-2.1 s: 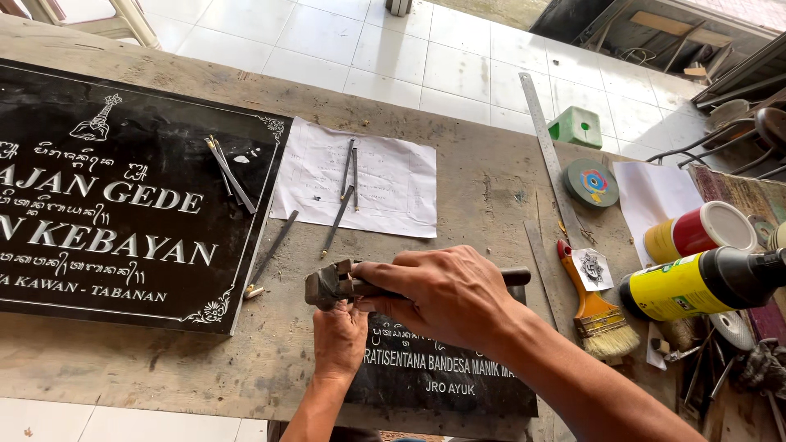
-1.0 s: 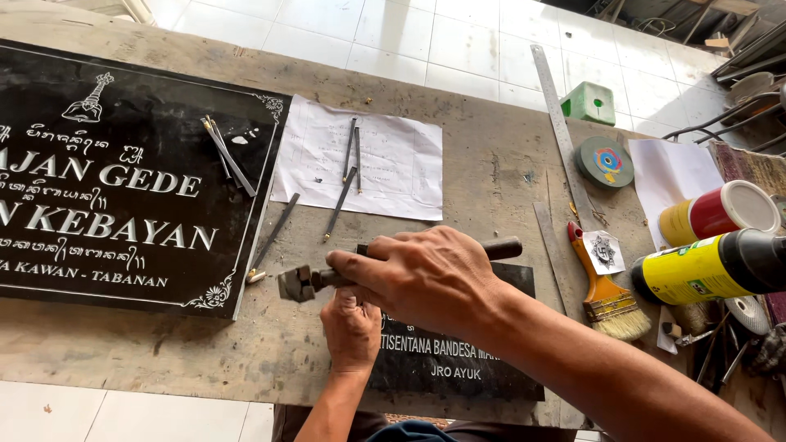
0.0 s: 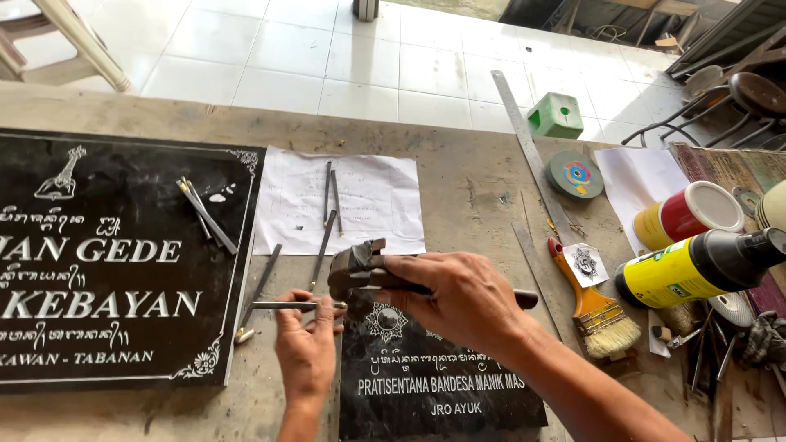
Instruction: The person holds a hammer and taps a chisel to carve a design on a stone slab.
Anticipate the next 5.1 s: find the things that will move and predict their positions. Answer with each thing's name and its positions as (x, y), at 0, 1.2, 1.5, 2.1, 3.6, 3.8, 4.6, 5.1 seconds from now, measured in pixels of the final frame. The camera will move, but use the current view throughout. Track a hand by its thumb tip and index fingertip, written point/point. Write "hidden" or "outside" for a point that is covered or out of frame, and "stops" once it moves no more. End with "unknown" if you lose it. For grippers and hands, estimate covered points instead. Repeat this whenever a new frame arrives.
claw hammer with dark handle: (403, 279) (477, 260) (467, 262) (451, 210) (434, 228) (418, 227) (351, 246) (345, 265)
thin dark steel chisel: (297, 304) (391, 272) (386, 268) (386, 268) (386, 271) (378, 269) (348, 290) (344, 300)
left hand: (325, 300)/(313, 298) (391, 295)/(385, 286) (385, 294)/(380, 289) (386, 292)/(382, 288) (391, 298)/(385, 294) (388, 299)/(380, 296) (370, 297)/(363, 304) (365, 301)/(358, 309)
right hand: (380, 295)/(377, 262) (467, 273)/(470, 256) (458, 271)/(459, 255) (443, 223)/(444, 208) (425, 240)/(425, 222) (407, 235)/(409, 216) (333, 263)/(334, 233) (323, 283)/(321, 257)

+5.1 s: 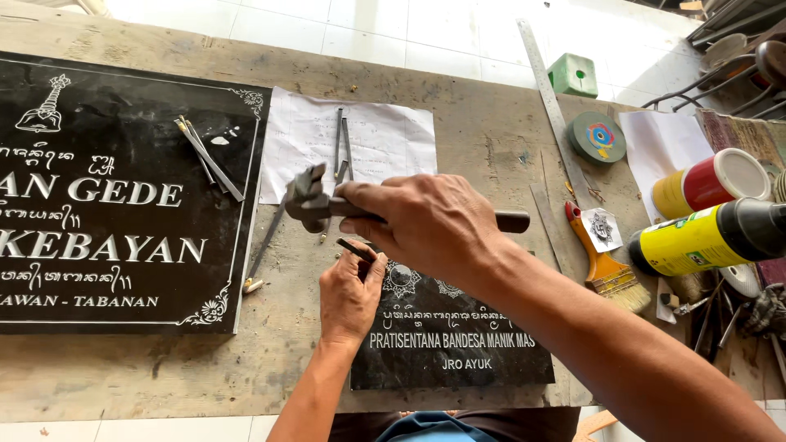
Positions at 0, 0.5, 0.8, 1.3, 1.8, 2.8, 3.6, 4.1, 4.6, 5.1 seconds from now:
claw hammer with dark handle: (372, 210) (447, 204) (461, 171) (433, 174) (464, 216) (528, 262) (490, 213) (500, 193) (460, 179) (403, 169)
thin dark steel chisel: (359, 252) (386, 235) (392, 222) (377, 224) (400, 238) hidden (418, 237) (421, 235) (403, 230) (379, 231)
left hand: (381, 255)/(373, 262) (398, 247)/(388, 248) (396, 243)/(390, 240) (390, 242)/(383, 247) (408, 256)/(406, 249) (415, 261)/(421, 272) (408, 267)/(411, 255) (409, 266)/(409, 254) (401, 263)/(397, 255) (394, 257)/(384, 256)
right hand: (350, 227)/(346, 201) (431, 219)/(431, 190) (448, 185)/(446, 163) (412, 182)/(406, 160) (454, 235)/(453, 210) (510, 282)/(528, 253) (476, 221)/(483, 206) (487, 204)/(493, 189) (450, 195)/(457, 180) (397, 187)/(394, 164)

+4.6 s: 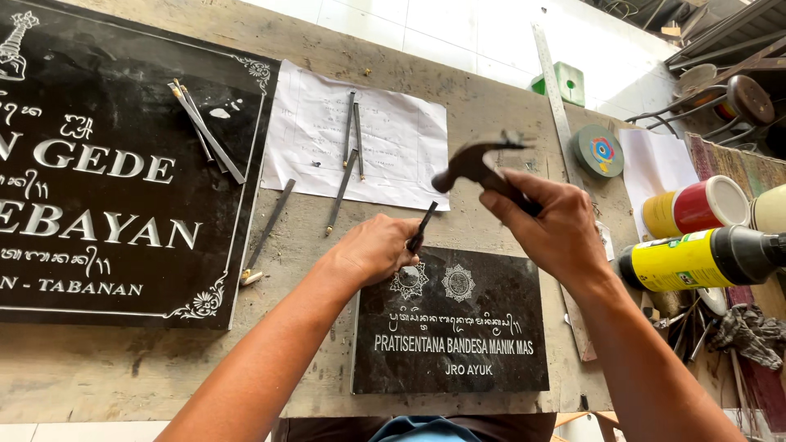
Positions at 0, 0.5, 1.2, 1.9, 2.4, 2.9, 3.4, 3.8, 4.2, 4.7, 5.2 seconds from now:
claw hammer with dark handle: (497, 183) (450, 168) (503, 261) (512, 269) (508, 271) (552, 228) (507, 167) (476, 167) (451, 179) (503, 225) (519, 248)
thin dark steel chisel: (421, 228) (398, 228) (343, 229) (301, 224) (407, 228) (429, 235) (411, 218) (395, 218) (373, 223) (383, 219) (417, 231)
left hand: (417, 263)/(412, 254) (412, 256)/(400, 254) (346, 236)/(345, 229) (309, 243)/(320, 235) (410, 254)/(408, 241) (422, 260)/(416, 246) (419, 247)/(408, 240) (412, 242)/(401, 244) (399, 240)/(390, 242) (403, 242)/(392, 237) (418, 256)/(412, 250)
right hand: (486, 199)/(492, 183) (442, 187)/(439, 161) (490, 269)/(486, 267) (500, 276)/(498, 280) (504, 278)/(492, 273) (541, 238)/(530, 223) (503, 178)/(497, 164) (458, 173)/(459, 173) (425, 181)/(443, 189) (491, 243)/(484, 222) (511, 257)/(503, 245)

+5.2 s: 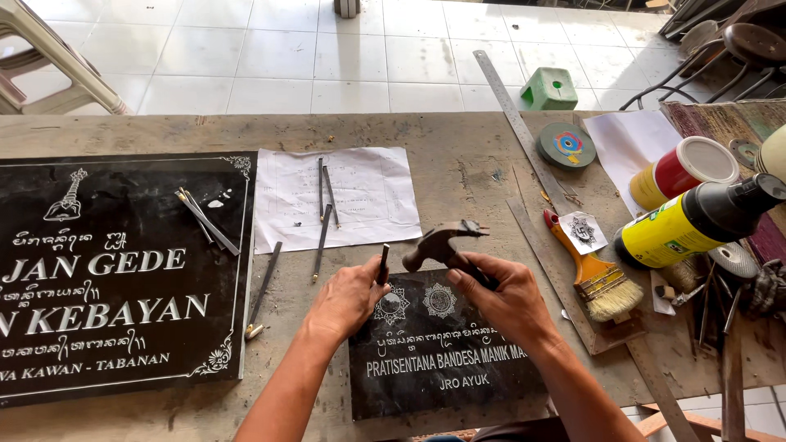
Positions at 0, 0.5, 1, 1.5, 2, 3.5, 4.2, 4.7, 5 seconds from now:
claw hammer with dark handle: (458, 262) (413, 222) (373, 212) (346, 244) (347, 256) (347, 251) (461, 272) stops
thin dark steel chisel: (382, 266) (374, 261) (355, 266) (345, 283) (327, 302) hidden (476, 371) (342, 327) (256, 299)
left hand: (387, 288)/(381, 284) (383, 282)/(377, 280) (377, 284)/(366, 284) (368, 284)/(360, 293) (352, 289)/(347, 301) (350, 310)/(342, 284) (461, 374)/(471, 339) unknown
right hand: (450, 271)/(446, 262) (407, 236)/(406, 221) (351, 222)/(355, 203) (326, 261)/(326, 243) (331, 276)/(329, 254) (330, 253)/(350, 255) (453, 277)/(456, 285) (448, 286)/(452, 292) (452, 287)/(448, 284)

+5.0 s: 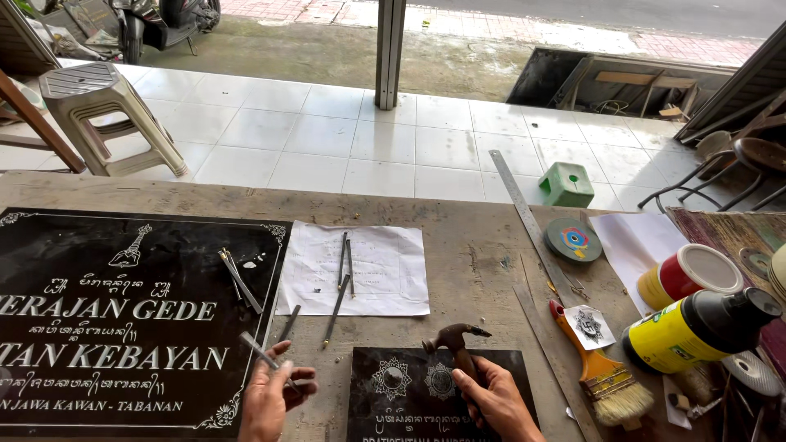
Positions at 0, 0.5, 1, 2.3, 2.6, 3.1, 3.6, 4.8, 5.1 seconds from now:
claw hammer with dark handle: (464, 361) (467, 361) (446, 353) (432, 327) (424, 306) (436, 320) (433, 332) (456, 315) (484, 345)
thin dark steel chisel: (270, 362) (331, 341) (366, 346) (380, 345) (377, 348) (355, 315) (379, 347) (406, 342) (420, 359)
left hand: (287, 364)/(293, 346) (351, 355)/(355, 352) (385, 364)/(376, 359) (391, 364)/(384, 356) (391, 361)/(382, 364) (376, 328)/(370, 329) (391, 362)/(385, 360) (404, 370)/(397, 364) (409, 381)/(408, 371)
right hand: (454, 372)/(451, 368) (454, 367)/(464, 380) (441, 371)/(441, 369) (424, 346)/(424, 331) (416, 321)/(419, 307) (428, 335)/(430, 321) (424, 345)/(425, 329) (451, 325)/(454, 316) (473, 360)/(478, 347)

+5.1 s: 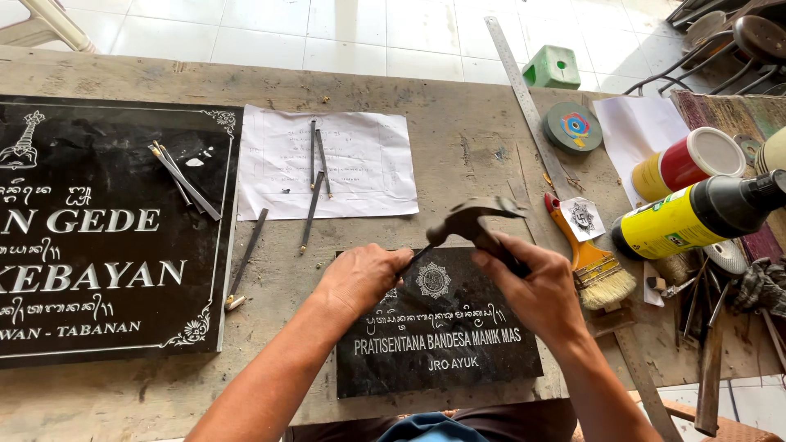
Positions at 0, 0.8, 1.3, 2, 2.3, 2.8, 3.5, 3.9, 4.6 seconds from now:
claw hammer with dark handle: (489, 242) (506, 283) (486, 269) (447, 244) (401, 248) (365, 215) (392, 242) (408, 247) (407, 226)
thin dark steel chisel: (413, 259) (375, 221) (356, 229) (331, 240) (339, 247) (348, 253) (304, 266) (357, 267) (341, 246)
left hand: (400, 281)/(399, 272) (380, 244)/(373, 226) (448, 161)/(438, 138) (362, 250)/(348, 249) (372, 261)/(363, 240) (373, 264)/(362, 261) (333, 264)/(321, 263) (376, 267)/(365, 252) (371, 258)/(361, 246)
right hand: (477, 258)/(481, 244) (496, 294)/(492, 280) unknown

